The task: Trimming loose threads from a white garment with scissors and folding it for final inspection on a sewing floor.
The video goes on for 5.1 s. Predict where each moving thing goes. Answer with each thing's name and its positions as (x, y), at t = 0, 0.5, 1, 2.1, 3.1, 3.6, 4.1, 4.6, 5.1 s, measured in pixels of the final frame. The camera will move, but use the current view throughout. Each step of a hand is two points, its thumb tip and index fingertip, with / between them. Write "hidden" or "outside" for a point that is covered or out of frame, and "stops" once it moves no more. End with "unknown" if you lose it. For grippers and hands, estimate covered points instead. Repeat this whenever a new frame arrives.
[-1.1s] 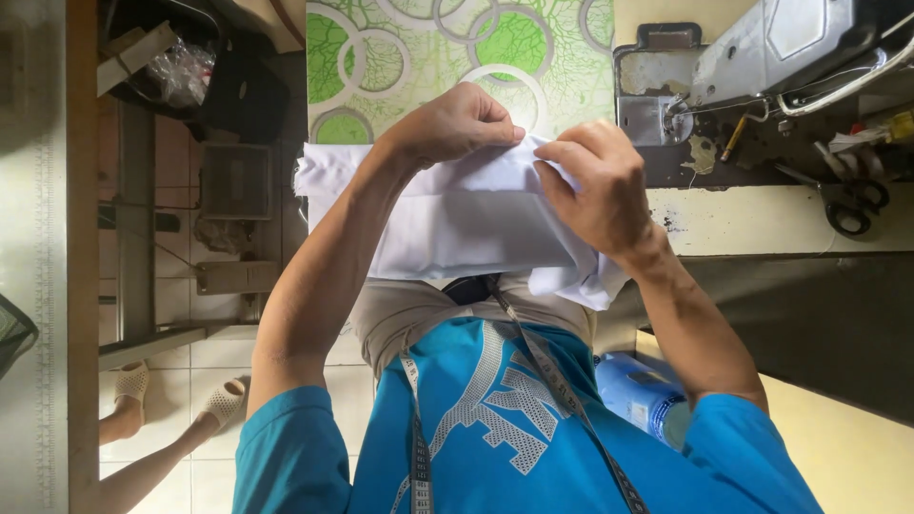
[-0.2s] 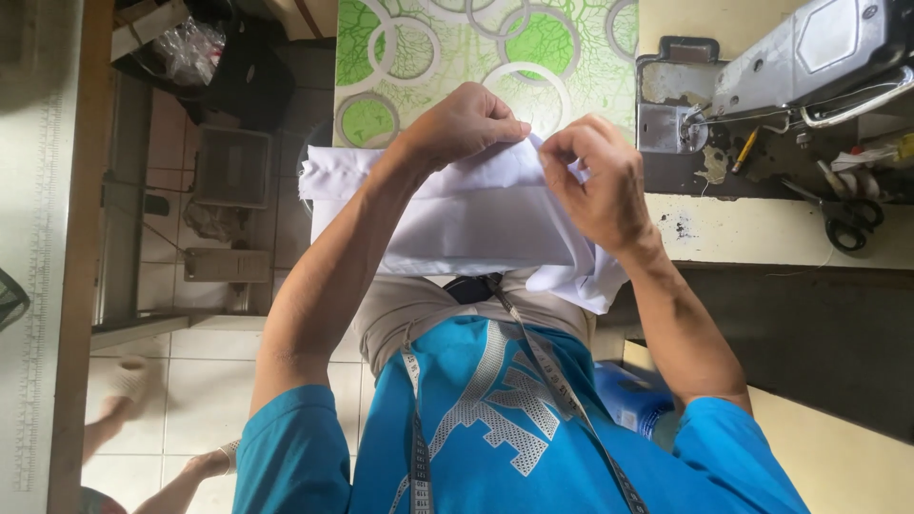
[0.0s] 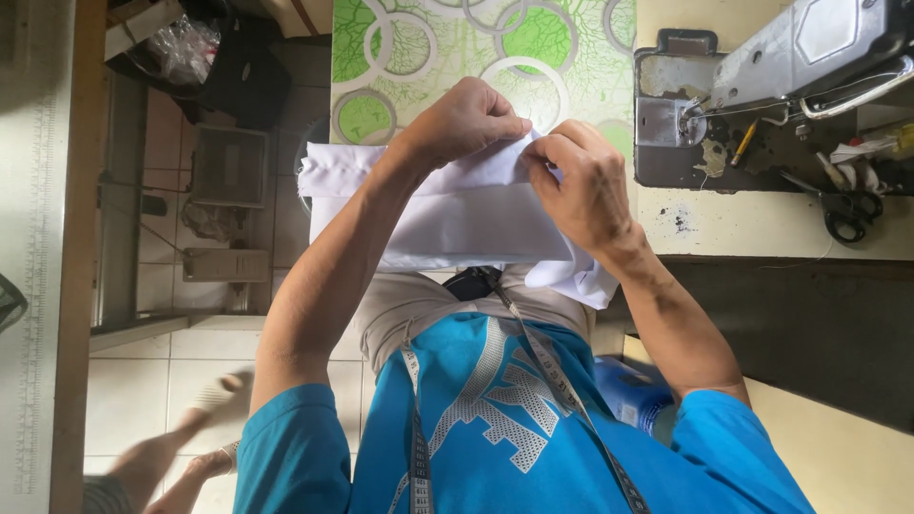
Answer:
white garment: (464, 216) (469, 214) (478, 210) (455, 181) (465, 208) (460, 215) (479, 230) (493, 237) hidden
left hand: (530, 132)/(476, 131) (537, 136)/(513, 149) (551, 160)/(539, 169) (550, 170)/(541, 186) (545, 192)/(539, 204) (527, 221)/(519, 231) (526, 174)/(535, 182) (505, 163)/(501, 165) (505, 148)/(510, 141)
right hand: (527, 157)/(533, 162) (535, 148)/(532, 157) (534, 189)/(546, 172) (564, 198)/(567, 184) (576, 161)/(579, 166) (553, 205)/(550, 202) (532, 204)/(551, 161) (566, 154)/(559, 154) (571, 149)/(572, 157)

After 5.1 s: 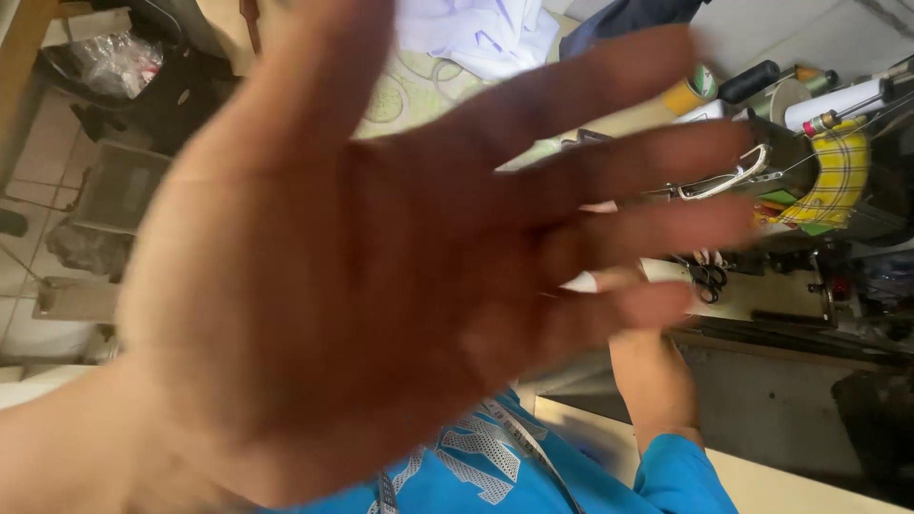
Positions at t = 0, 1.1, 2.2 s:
white garment: hidden (456, 260) (472, 244)
left hand: (475, 191)/(476, 188) (502, 169)/(499, 185) (521, 157)/(474, 166)

